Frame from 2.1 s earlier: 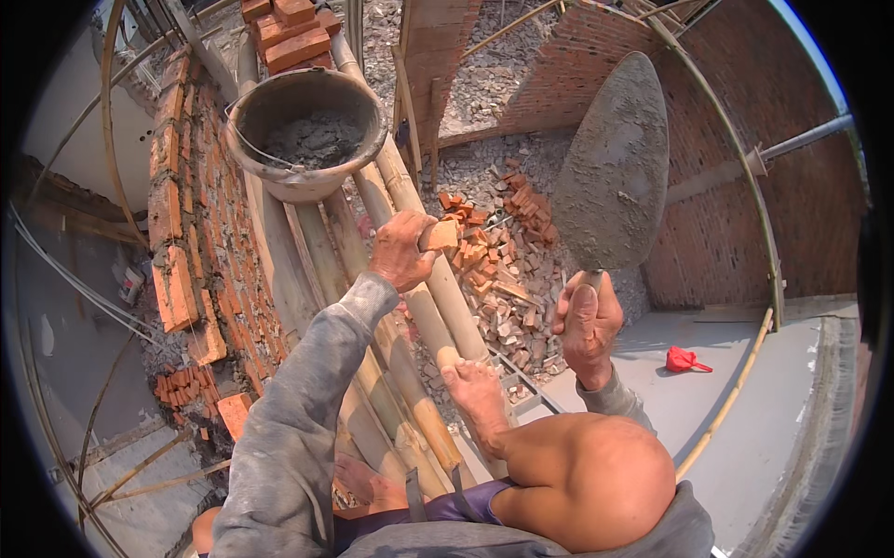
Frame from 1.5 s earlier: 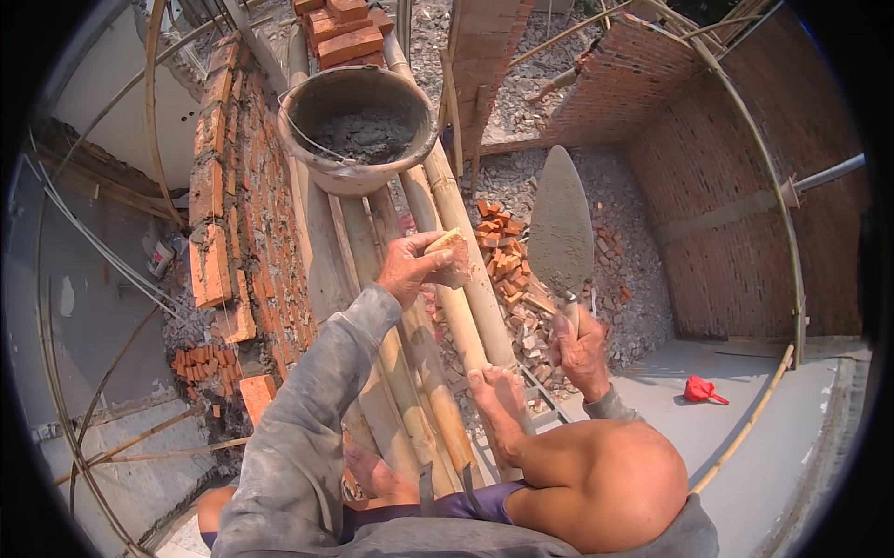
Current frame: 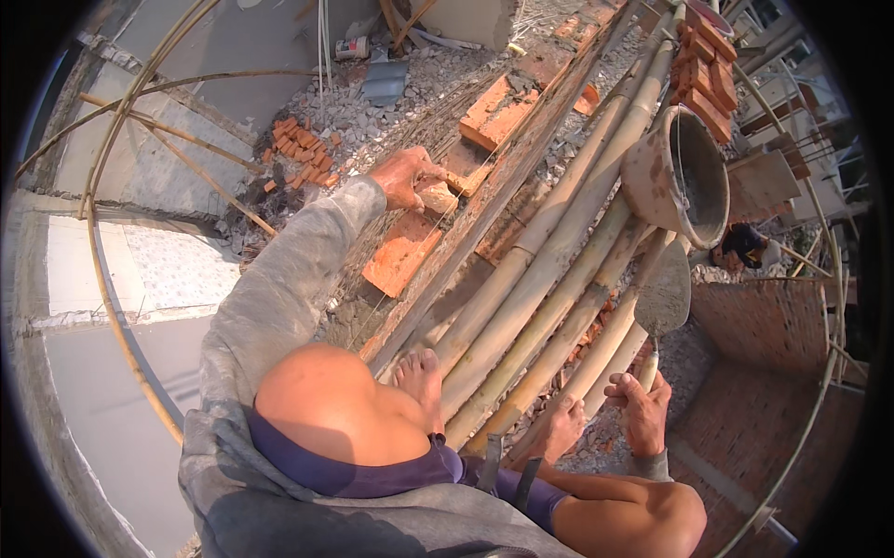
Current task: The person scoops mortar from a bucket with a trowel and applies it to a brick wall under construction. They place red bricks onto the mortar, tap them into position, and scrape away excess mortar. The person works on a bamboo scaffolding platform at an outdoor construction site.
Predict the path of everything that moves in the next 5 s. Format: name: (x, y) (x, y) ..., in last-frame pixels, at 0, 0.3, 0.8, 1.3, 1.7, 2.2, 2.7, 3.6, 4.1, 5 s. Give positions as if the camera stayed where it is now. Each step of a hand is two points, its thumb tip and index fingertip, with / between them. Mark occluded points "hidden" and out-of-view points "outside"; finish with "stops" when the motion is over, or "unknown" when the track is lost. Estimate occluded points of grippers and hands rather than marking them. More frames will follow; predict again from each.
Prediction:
steel trowel with wooden handle: (661, 300) (646, 299) (658, 284) (513, 178) (531, 142) (580, 161) (462, 179) (442, 191) (431, 206) (436, 199)
left hand: (416, 208)/(441, 177) (423, 216)/(444, 185) (431, 188)/(428, 165) (437, 200)/(436, 183) (442, 224)/(427, 189) (440, 218)/(429, 187) (445, 219)/(423, 193) (450, 226)/(429, 191) (419, 269)/(396, 218) (435, 196)/(433, 190)
right hand: (626, 375)/(624, 368) (614, 377)/(613, 371) (634, 369)/(631, 366) (561, 261)/(563, 248) (554, 224)/(558, 199) (584, 238)/(579, 228) (493, 251)/(501, 214) (474, 248)/(476, 210) (472, 283)/(474, 238) (469, 262)/(470, 221)

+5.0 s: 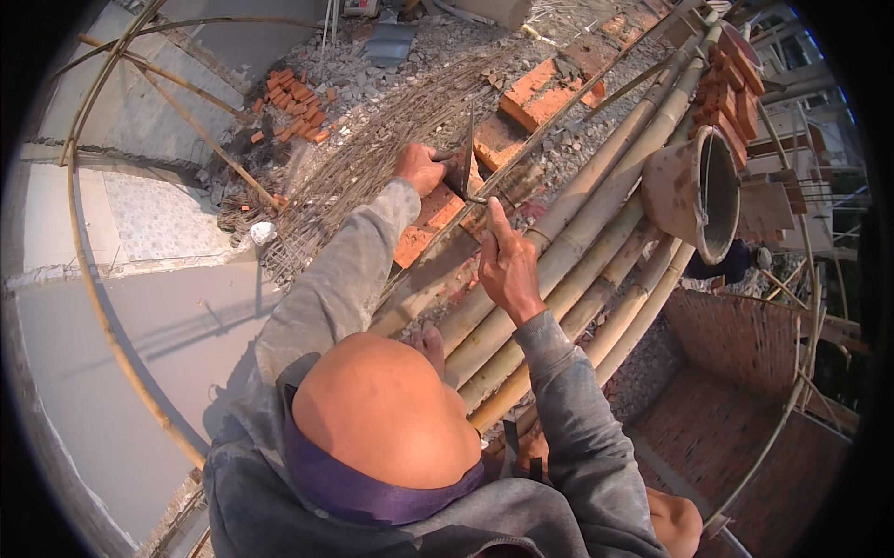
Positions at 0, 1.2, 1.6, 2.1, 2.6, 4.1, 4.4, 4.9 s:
steel trowel with wooden handle: (465, 170) (759, 232) (713, 223) (712, 226) (705, 224) (702, 211) (701, 222) (730, 229)
left hand: (454, 166)/(451, 159) (359, 143)/(362, 120) (392, 141)/(389, 117) (354, 161)/(341, 151) (363, 161)/(351, 151) (342, 154)/(333, 145) (339, 159)/(331, 151) (318, 160)/(310, 152)
right hand: (490, 241)/(498, 198) (780, 275)/(787, 264) (747, 258)/(748, 242) (753, 261)/(752, 242) (741, 251)/(739, 242) (728, 250)/(729, 246) (730, 261)/(731, 259) (743, 252)/(742, 246)

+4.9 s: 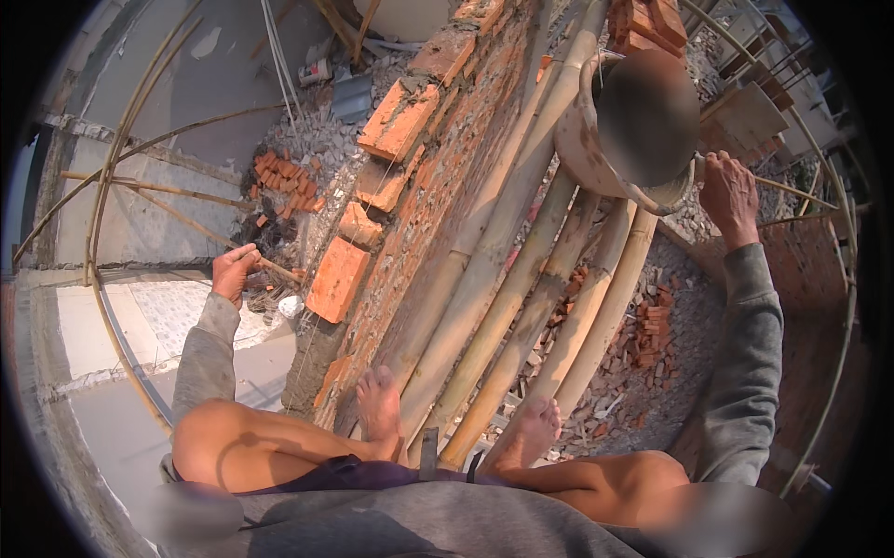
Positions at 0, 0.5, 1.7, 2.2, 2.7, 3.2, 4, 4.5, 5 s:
steel trowel with wooden handle: (684, 159) (650, 170) (675, 158) (432, 116) (339, 208) (331, 247) (348, 160) (689, 131) (646, 172)
left hand: (256, 252)/(254, 245) (255, 251)/(254, 244) (296, 268)/(291, 256) (352, 296)/(329, 239) (363, 215)/(358, 200) (339, 289)/(336, 271) (342, 218)/(340, 206) (312, 171)/(312, 156) (315, 204)/(313, 196)
right hand: (711, 179)/(709, 173) (697, 194)/(701, 193) (718, 172)/(720, 164) (527, 201)/(528, 193) (384, 256)/(378, 217) (378, 297)/(360, 262) (408, 228)/(414, 182) (740, 159)/(740, 150) (686, 205)/(691, 197)

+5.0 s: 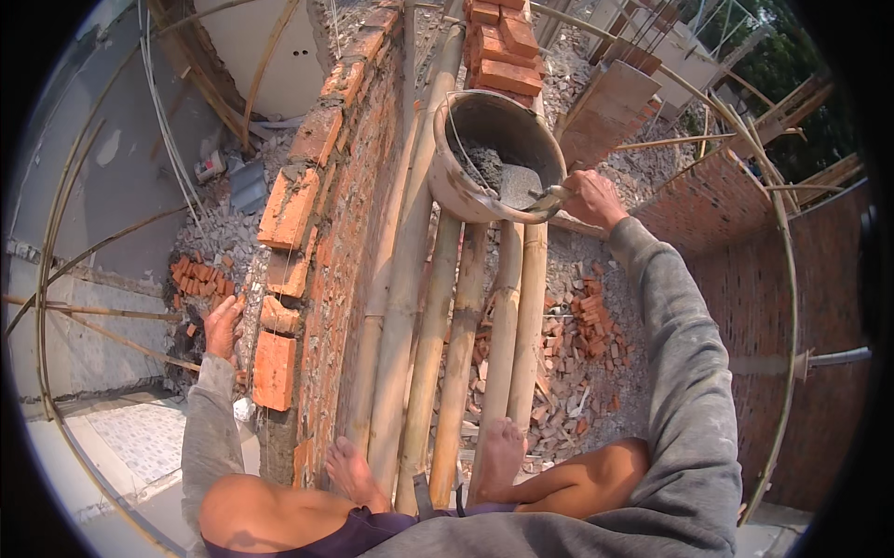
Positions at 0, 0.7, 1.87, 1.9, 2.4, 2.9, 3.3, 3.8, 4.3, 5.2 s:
steel trowel with wooden handle: (522, 187) (518, 158) (285, 303) (290, 307) (290, 287) (290, 320) (293, 334) (293, 330) (302, 334) (294, 292)
left hand: (235, 304)/(232, 297) (248, 276)/(264, 270) (245, 275)/(261, 266) (243, 274)/(260, 266) (237, 267)/(253, 259) (245, 298)/(264, 291) (238, 306)/(257, 292) (231, 308)/(258, 294) (227, 308)/(256, 294) (231, 286)/(260, 272)
right hand: (568, 201)/(572, 192) (592, 183)/(597, 177) (332, 300)/(344, 308) (336, 300)/(347, 308) (348, 288)/(353, 289) (342, 308)/(346, 303) (338, 332)/(352, 326) (347, 333)/(364, 326) (354, 333)/(369, 325) (348, 292)/(367, 290)

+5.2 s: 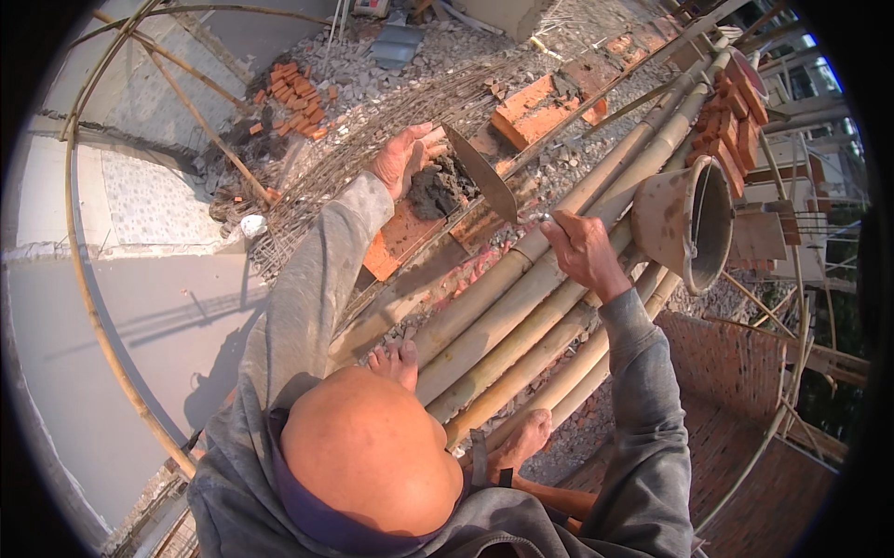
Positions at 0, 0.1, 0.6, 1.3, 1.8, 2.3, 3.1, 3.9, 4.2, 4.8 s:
steel trowel with wooden handle: (487, 181) (490, 186) (547, 231) (462, 271) (469, 240) (503, 250) (529, 263) (428, 271) (514, 287) (725, 237)
left hand: (424, 125)/(438, 131) (424, 126)/(434, 131) (425, 138)/(445, 141) (456, 193)/(447, 139) (453, 213)/(445, 136) (461, 188)/(430, 132) (430, 139)/(437, 126) (433, 141)/(460, 148) (445, 197)/(455, 166) (561, 213)/(580, 114)
right hand: (544, 226)/(558, 236) (542, 230)/(555, 239) (535, 278)/(540, 279) (442, 324)/(435, 334) (452, 285)/(442, 300) (492, 298)/(490, 315) (560, 325)/(573, 327) (474, 324)/(487, 319) (562, 354)/(574, 342) (737, 277)/(737, 275)

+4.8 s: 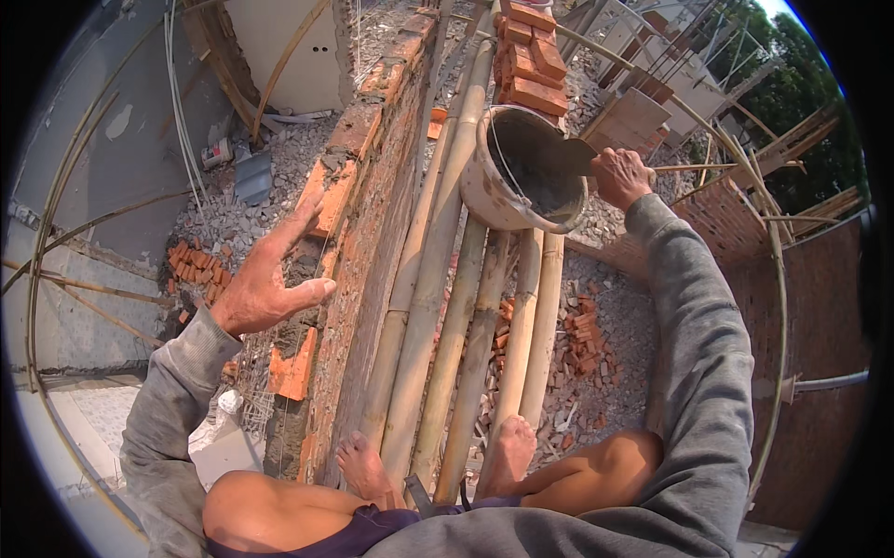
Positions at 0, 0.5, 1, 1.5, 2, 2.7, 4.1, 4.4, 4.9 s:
steel trowel with wooden handle: (567, 158) (567, 165) (563, 198) (522, 227) (567, 181) (274, 313) (320, 256) (315, 326) (328, 337)
mortar bucket with wire handle: (524, 170) (527, 172) (526, 202) (525, 198) (518, 179) stops
left hand: (332, 289)/(317, 195) (499, 171)/(483, 160) (497, 237)/(487, 203) (497, 226)/(484, 199) (444, 187)/(426, 160) (255, 235)/(276, 230) (285, 252)/(302, 252) (286, 252)/(300, 247) (297, 256)/(298, 247)
right hand: (605, 179)/(605, 178) (607, 191)/(607, 185) (608, 237)/(604, 228) (552, 259)/(559, 258) (610, 230)/(619, 232) (302, 357)/(300, 369) (374, 279)/(369, 271) (374, 357)/(370, 350) (339, 372)/(332, 385)

